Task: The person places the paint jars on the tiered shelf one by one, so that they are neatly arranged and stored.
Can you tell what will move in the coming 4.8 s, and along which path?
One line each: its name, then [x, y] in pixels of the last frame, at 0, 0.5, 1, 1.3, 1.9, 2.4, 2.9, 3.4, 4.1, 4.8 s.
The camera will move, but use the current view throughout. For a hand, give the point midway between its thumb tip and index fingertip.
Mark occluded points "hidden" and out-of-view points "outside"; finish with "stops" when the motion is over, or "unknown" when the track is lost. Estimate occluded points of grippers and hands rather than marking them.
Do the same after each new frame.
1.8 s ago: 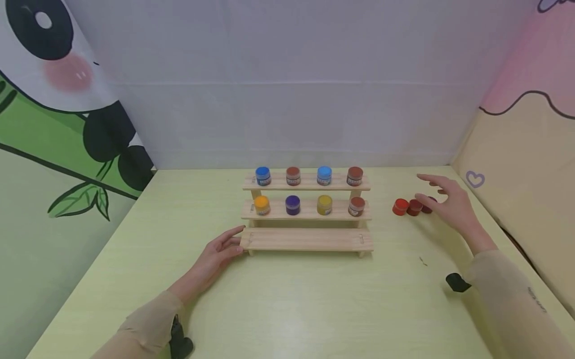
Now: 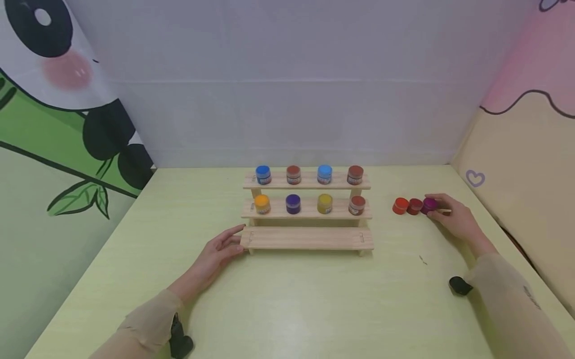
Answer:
magenta paint jar: [429, 204] [431, 201] [427, 185] [413, 177] [374, 184] [329, 215] [299, 236] [283, 239] [266, 236] [264, 235]
right hand: [418, 203] [419, 199] [416, 183] [402, 176] [364, 183] [319, 217] [290, 234] [274, 239] [258, 234] [256, 233]

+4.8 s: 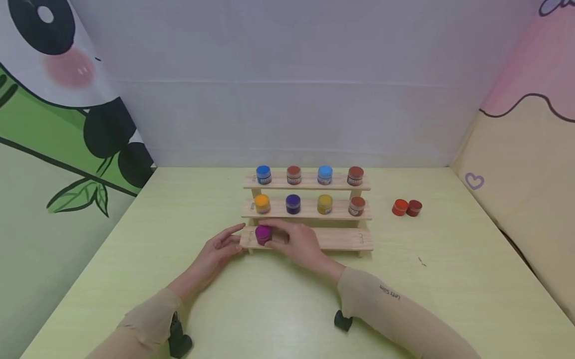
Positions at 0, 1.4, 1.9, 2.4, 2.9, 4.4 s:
right hand: [256, 233] [283, 216] [317, 193] [364, 175] [392, 178] [401, 204]

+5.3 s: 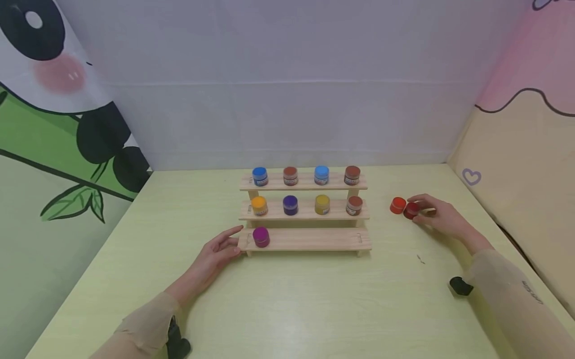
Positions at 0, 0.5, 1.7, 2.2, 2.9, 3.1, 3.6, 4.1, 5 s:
dark red paint jar: [411, 209] [412, 210] [404, 182] [373, 191] [332, 220] [323, 225] [306, 235] [297, 235] [290, 236]
right hand: [401, 210] [403, 210] [393, 182] [364, 192] [324, 220] [315, 224] [298, 233] [288, 234] [282, 234]

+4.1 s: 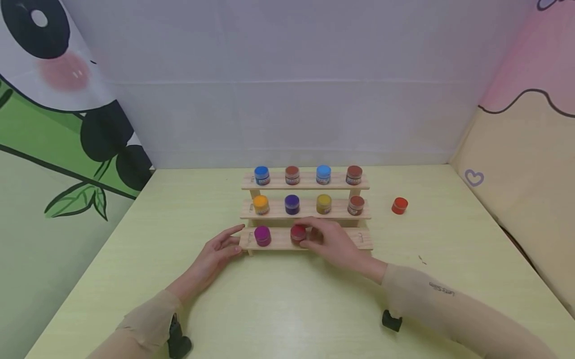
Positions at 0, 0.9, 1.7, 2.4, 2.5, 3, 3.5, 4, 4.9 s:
right hand: [290, 233] [284, 233] [285, 233] [285, 234] [285, 234] [285, 233] [298, 229] [322, 211] [374, 185]

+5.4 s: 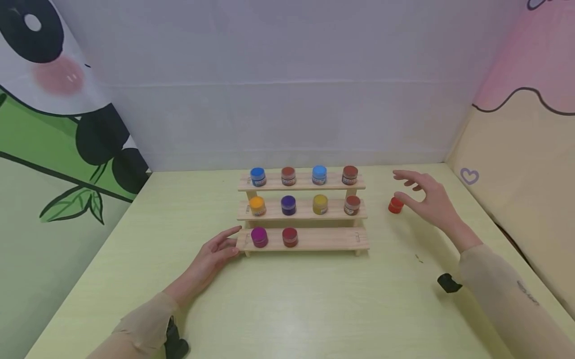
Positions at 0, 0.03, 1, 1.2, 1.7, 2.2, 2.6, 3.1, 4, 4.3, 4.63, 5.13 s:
bright red-orange paint jar: [395, 205] [395, 205] [395, 205] [395, 205] [395, 205] [395, 204] [396, 204] [397, 201] [394, 189] [388, 195] [380, 203] [358, 222]
right hand: [385, 184] [386, 184] [382, 196] [383, 196] [384, 200] [385, 203] [385, 203] [387, 199] [382, 189] [377, 195] [369, 203] [350, 221]

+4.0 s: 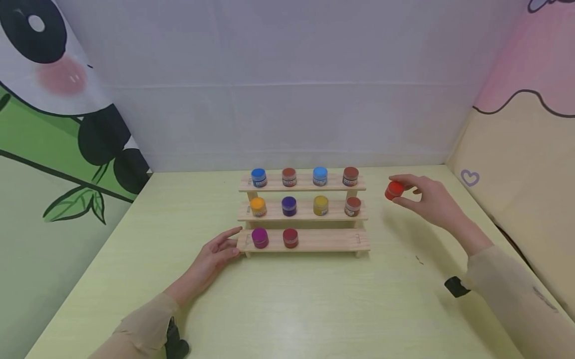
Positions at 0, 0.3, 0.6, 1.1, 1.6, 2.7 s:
bright red-orange paint jar: [394, 190] [388, 196] [380, 204] [358, 222] [340, 233] hidden
right hand: [384, 190] [378, 196] [370, 204] [350, 223] [330, 233] unknown

